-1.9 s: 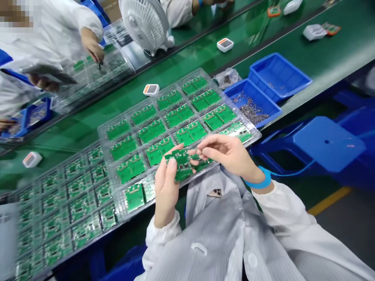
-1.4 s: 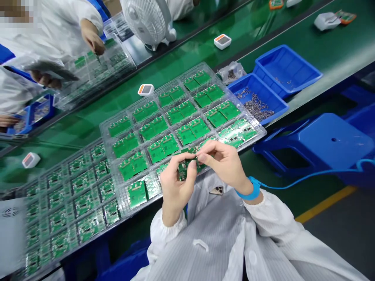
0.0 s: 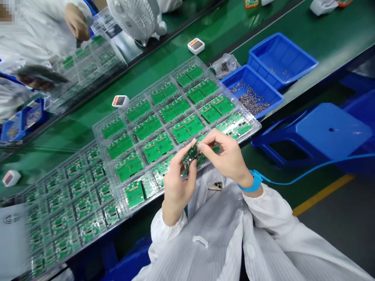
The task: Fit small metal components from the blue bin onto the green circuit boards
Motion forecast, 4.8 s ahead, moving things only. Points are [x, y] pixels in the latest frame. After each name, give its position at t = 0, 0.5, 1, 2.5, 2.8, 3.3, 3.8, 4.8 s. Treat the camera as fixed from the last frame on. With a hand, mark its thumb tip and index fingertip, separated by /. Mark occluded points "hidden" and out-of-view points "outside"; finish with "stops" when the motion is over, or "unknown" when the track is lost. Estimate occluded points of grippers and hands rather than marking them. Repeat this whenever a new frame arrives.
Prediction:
green circuit board: [190, 157] [190, 160] [191, 159] [195, 160] [195, 161] [190, 158] [189, 149] [187, 152]
small metal component: hidden hidden hidden hidden hidden hidden [208, 136] [201, 150]
left hand: [196, 162]/[191, 144] [194, 163]/[191, 145] [198, 164]/[194, 147] [197, 162]/[195, 145] [197, 163]/[194, 146] [193, 161]/[186, 143] [197, 145]/[195, 138] [197, 149]/[196, 150]
right hand: [198, 144]/[202, 152] [195, 145]/[199, 154] [199, 150]/[199, 148] [291, 77]/[299, 73] [291, 74]/[301, 71] [286, 68]/[288, 67] [209, 137]/[211, 138] [200, 152]/[201, 156]

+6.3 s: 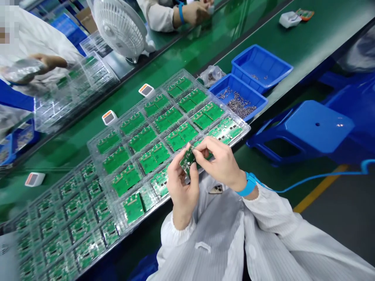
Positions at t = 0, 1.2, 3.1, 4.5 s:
green circuit board: [187, 161] [143, 199] stops
green circuit board: [134, 208] [125, 213] hidden [184, 157]
left hand: [194, 164]/[184, 150] [124, 206]/[118, 191] unknown
right hand: [195, 150]/[199, 159] [190, 156]/[188, 159] [228, 95]/[227, 96] [189, 161]/[193, 160]

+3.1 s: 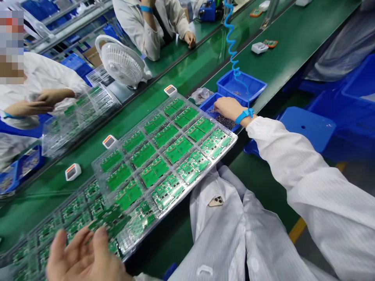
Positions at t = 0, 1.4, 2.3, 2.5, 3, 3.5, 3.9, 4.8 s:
green circuit board: hidden [181, 167] [186, 167] [186, 167] [186, 170] [193, 168] [199, 164] [186, 174]
small metal component: hidden [186, 168] [195, 157] [194, 157] [191, 158] [196, 158] hidden hidden
right hand: [217, 109]/[216, 110] [185, 170]/[189, 169] [193, 157]/[196, 160] [191, 157]/[195, 161] [189, 158]/[193, 163] [193, 162]/[196, 159] [198, 161]/[200, 157] [243, 92]/[247, 91]

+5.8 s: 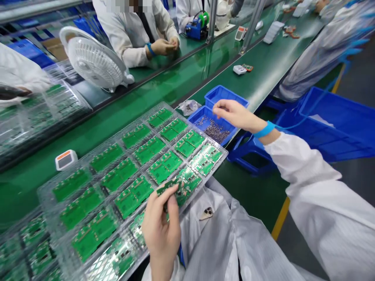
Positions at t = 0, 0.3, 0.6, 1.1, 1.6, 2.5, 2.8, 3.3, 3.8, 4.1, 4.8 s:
green circuit board: [170, 191] [183, 176] [187, 182] [192, 185] [186, 188] [190, 189] [189, 190] [175, 196] outside outside [101, 272]
small metal component: [213, 112] [193, 170] [198, 184] [204, 188] [198, 191] [196, 175] [195, 176] [183, 185] hidden hidden hidden
left hand: [171, 197]/[175, 189] [190, 182]/[189, 168] [194, 188]/[200, 177] [202, 192]/[205, 186] [195, 190]/[197, 189] [194, 193]/[186, 180] [193, 193]/[186, 182] [178, 202]/[169, 190] outside outside/[65, 279] [117, 276]/[109, 262]
right hand: [211, 112]/[212, 114] [191, 175]/[197, 174] [195, 192]/[202, 188] [202, 197]/[205, 193] [197, 194]/[199, 192] [194, 178]/[201, 180] [192, 179]/[198, 181] [184, 186]/[185, 186] [183, 183]/[182, 188] [186, 181]/[185, 185] [187, 149]/[184, 147]

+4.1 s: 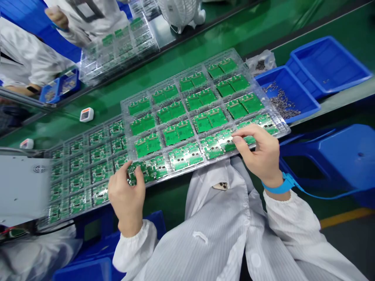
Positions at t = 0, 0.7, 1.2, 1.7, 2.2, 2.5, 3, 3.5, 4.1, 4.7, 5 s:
green circuit board: [137, 173] [145, 171] stops
green circuit board: [251, 103] [252, 104] [261, 89] [218, 136] [225, 149] [224, 149] [221, 145] [218, 140] [224, 150] [223, 147] [225, 144]
small metal component: hidden hidden hidden hidden hidden hidden [280, 83] [258, 104] [228, 146] [236, 148] [237, 150]
left hand: [136, 168]/[129, 161] [154, 179]/[152, 167] [152, 164]/[154, 156] [224, 141]/[208, 163] [228, 153]/[221, 168] [228, 152]/[229, 159] [224, 147]/[222, 158] [221, 141]/[211, 123] [230, 142]/[226, 145] [233, 148]/[226, 147] [229, 150]/[231, 149]
right hand: [234, 136]/[232, 140] [241, 112]/[236, 109] [266, 87]/[269, 83] [250, 131]/[250, 130] [282, 91]/[275, 92] [280, 85]/[274, 90] [281, 85]/[279, 86] [259, 104]/[254, 108] [228, 148]/[222, 147] [235, 152]/[233, 147] [236, 152]/[238, 150]

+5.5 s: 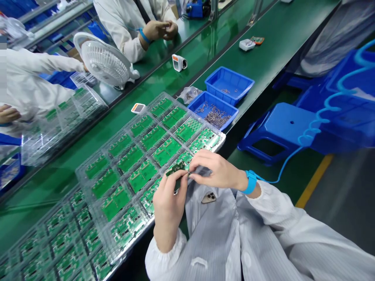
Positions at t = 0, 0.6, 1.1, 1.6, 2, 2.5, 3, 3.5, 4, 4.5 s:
green circuit board: [176, 171] [180, 172] [184, 172] [184, 174] [182, 173] [183, 171] [187, 170] [190, 172] [207, 179] [192, 197]
small metal component: [188, 174] [190, 175] [192, 163] [191, 163] [189, 162] [190, 161] [194, 160] [197, 162] [216, 168] hidden
left hand: [185, 175]/[187, 173] [187, 177]/[190, 175] [189, 173]/[183, 158] [188, 175]/[189, 160] [186, 176]/[188, 161] [186, 174]/[187, 159] [193, 174]/[189, 158] [196, 176]/[193, 161] [210, 180]/[209, 165] [198, 197]/[187, 181]
right hand: [189, 176]/[192, 175] [190, 179]/[193, 179] [188, 164]/[194, 167] [187, 164]/[195, 169] [184, 166]/[194, 169] [185, 162]/[193, 167] [193, 163]/[196, 162] [196, 166]/[198, 165] [217, 175]/[216, 172] [238, 92]/[235, 89]

